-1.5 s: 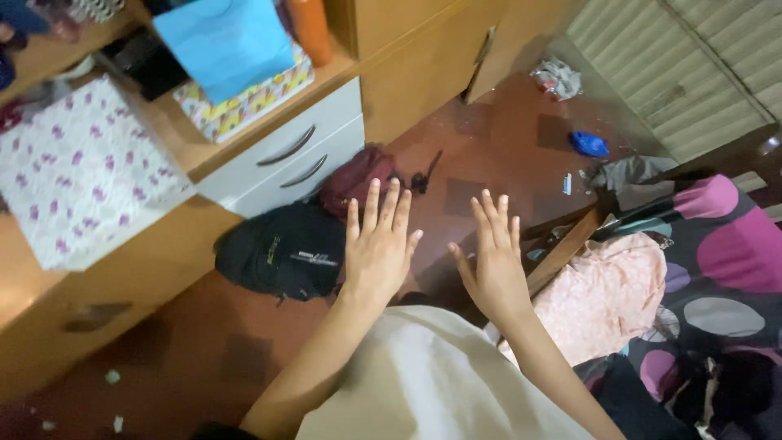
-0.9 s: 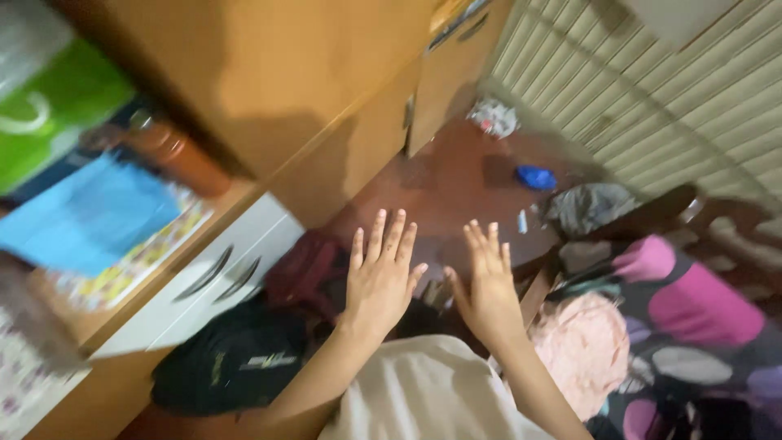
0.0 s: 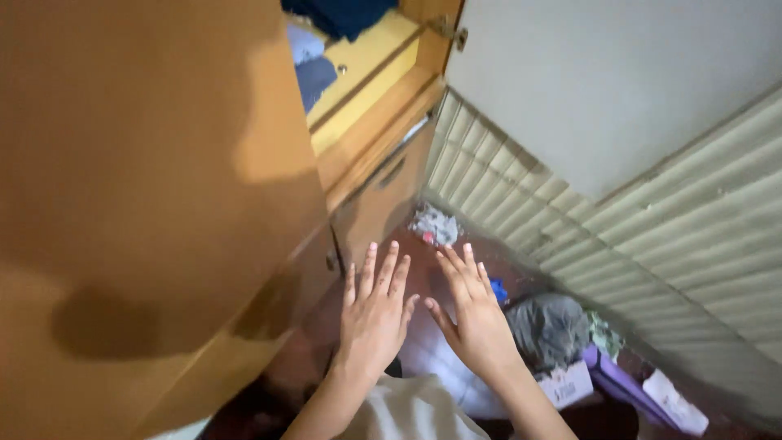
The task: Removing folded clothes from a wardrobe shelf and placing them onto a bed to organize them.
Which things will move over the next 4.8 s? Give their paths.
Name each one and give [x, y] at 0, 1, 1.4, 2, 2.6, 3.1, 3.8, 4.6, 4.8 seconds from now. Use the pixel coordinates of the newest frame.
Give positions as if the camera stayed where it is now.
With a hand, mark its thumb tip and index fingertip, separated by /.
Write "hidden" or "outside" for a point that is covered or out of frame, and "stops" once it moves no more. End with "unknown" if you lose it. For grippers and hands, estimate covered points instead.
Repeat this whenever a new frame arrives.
light blue printed folded shirt: [304, 43] [304, 43] [304, 43] [262, 32] outside [383, 27] [459, 297] outside outside
left hand: [416, 298]/[402, 255] [363, 78]/[336, 57] [351, 75]/[318, 59] [341, 87]/[312, 77] [357, 62]/[317, 62] [390, 105]/[365, 124] [495, 371]/[462, 369] outside outside
right hand: [429, 305]/[443, 255] [367, 76]/[351, 59] [295, 79]/[291, 88] [271, 60]/[264, 62] outside [336, 8]/[312, 43] [351, 227]/[349, 263] outside outside

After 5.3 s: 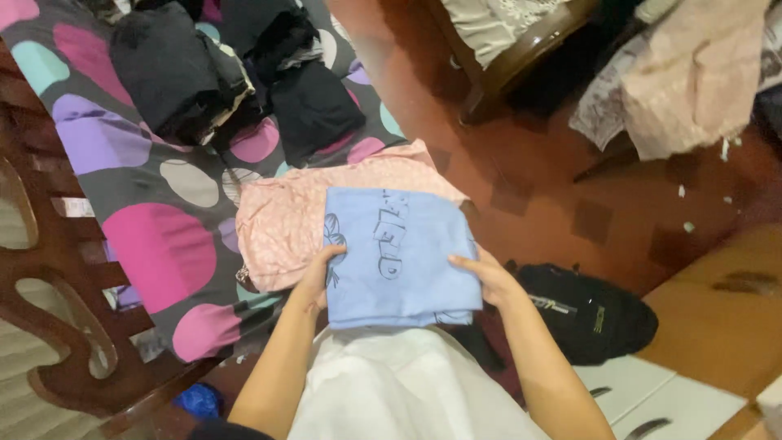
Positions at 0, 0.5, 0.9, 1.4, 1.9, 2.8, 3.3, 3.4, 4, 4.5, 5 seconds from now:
light blue printed folded shirt: [400, 257] [384, 226] [373, 201] [376, 210] [371, 201] stops
left hand: [343, 245]/[358, 242] [347, 223]/[353, 222] [346, 225]/[331, 220] [361, 256]/[342, 253] [373, 250]/[345, 237] outside outside outside outside outside outside
right hand: [449, 260]/[451, 237] [419, 208]/[423, 197] [414, 192]/[419, 173] [440, 192]/[432, 176] [390, 225]/[369, 213] outside outside outside outside outside outside

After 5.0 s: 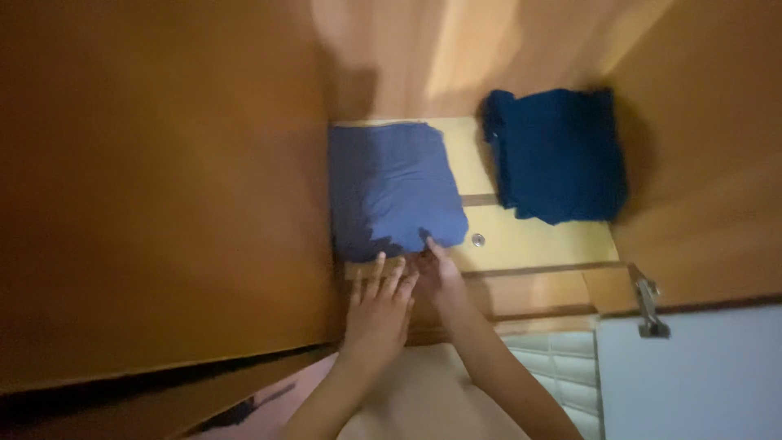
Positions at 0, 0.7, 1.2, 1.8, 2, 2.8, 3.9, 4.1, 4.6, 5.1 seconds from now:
slate blue folded garment: [395, 189] [397, 177] [393, 168] [394, 169] [395, 168] [489, 185] outside outside outside outside
left hand: [409, 302]/[412, 271] [402, 294]/[391, 271] [404, 300]/[398, 274] [407, 302]/[397, 276] [406, 306]/[394, 284] [369, 300]/[357, 296] outside outside outside outside
right hand: [431, 238]/[416, 236] [421, 198]/[410, 197] [433, 174]/[409, 186] [419, 168]/[403, 173] [422, 166]/[404, 165] [519, 144]/[485, 129] [170, 433]/[170, 435] outside outside outside

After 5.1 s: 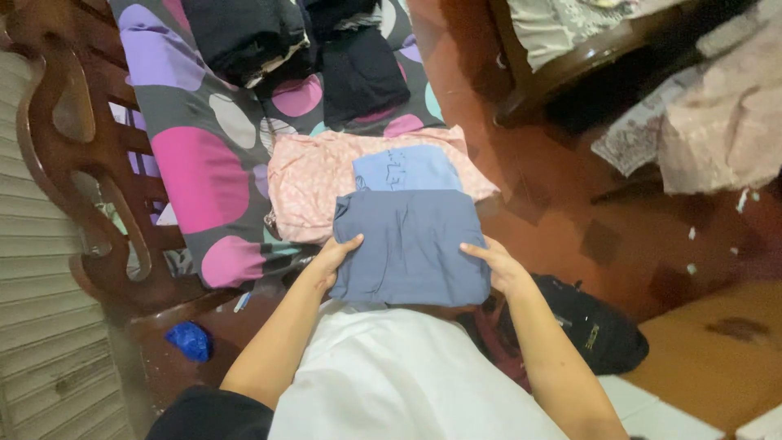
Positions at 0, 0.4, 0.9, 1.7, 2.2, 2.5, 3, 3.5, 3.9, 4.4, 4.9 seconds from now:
slate blue folded garment: [409, 247] [406, 177] [410, 204] [404, 186] stops
left hand: [363, 237]/[363, 228] [360, 182]/[360, 179] [371, 238]/[369, 242] [378, 227]/[362, 220] [359, 297]/[332, 296] [323, 383]/[292, 390] outside outside outside outside outside
right hand: [462, 246]/[457, 236] [451, 174]/[454, 153] [463, 207]/[473, 196] [438, 169]/[426, 151] [381, 252]/[358, 250] [325, 370]/[300, 382] outside outside outside outside outside

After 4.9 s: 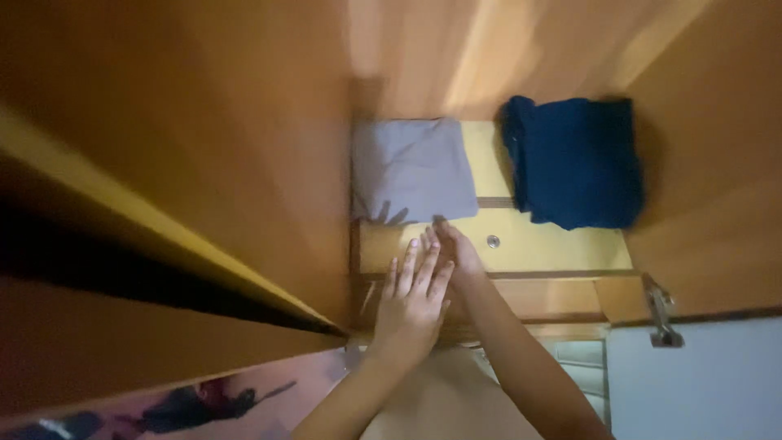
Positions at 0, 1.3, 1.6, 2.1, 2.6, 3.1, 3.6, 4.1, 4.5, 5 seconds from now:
gray folded garment: [413, 170] [454, 187] [491, 244] [379, 421] outside outside outside outside outside outside
left hand: [444, 301]/[447, 262] [431, 306]/[409, 280] [414, 323]/[391, 308] outside outside outside outside outside outside outside
right hand: [446, 223]/[433, 222] [478, 174]/[476, 171] [527, 214]/[500, 203] [380, 315]/[351, 316] outside outside outside outside outside outside

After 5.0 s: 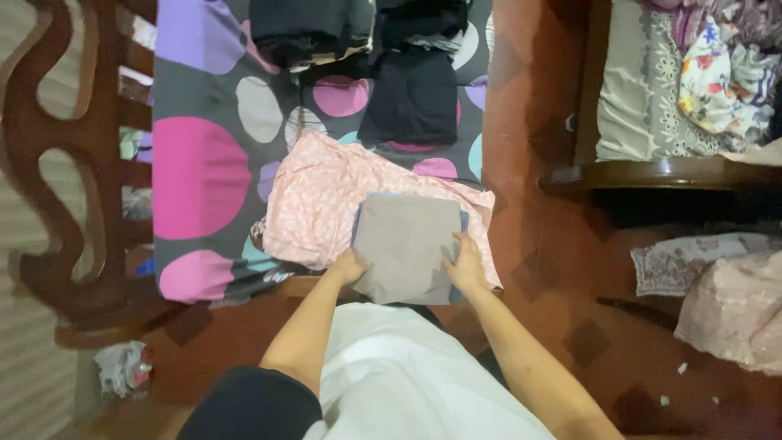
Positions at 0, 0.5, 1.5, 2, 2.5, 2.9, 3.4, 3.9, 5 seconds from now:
left hand: [370, 266]/[349, 249] [377, 282]/[355, 250] outside outside outside outside outside outside outside
right hand: [446, 261]/[457, 233] [412, 282]/[407, 247] outside outside outside outside outside outside outside

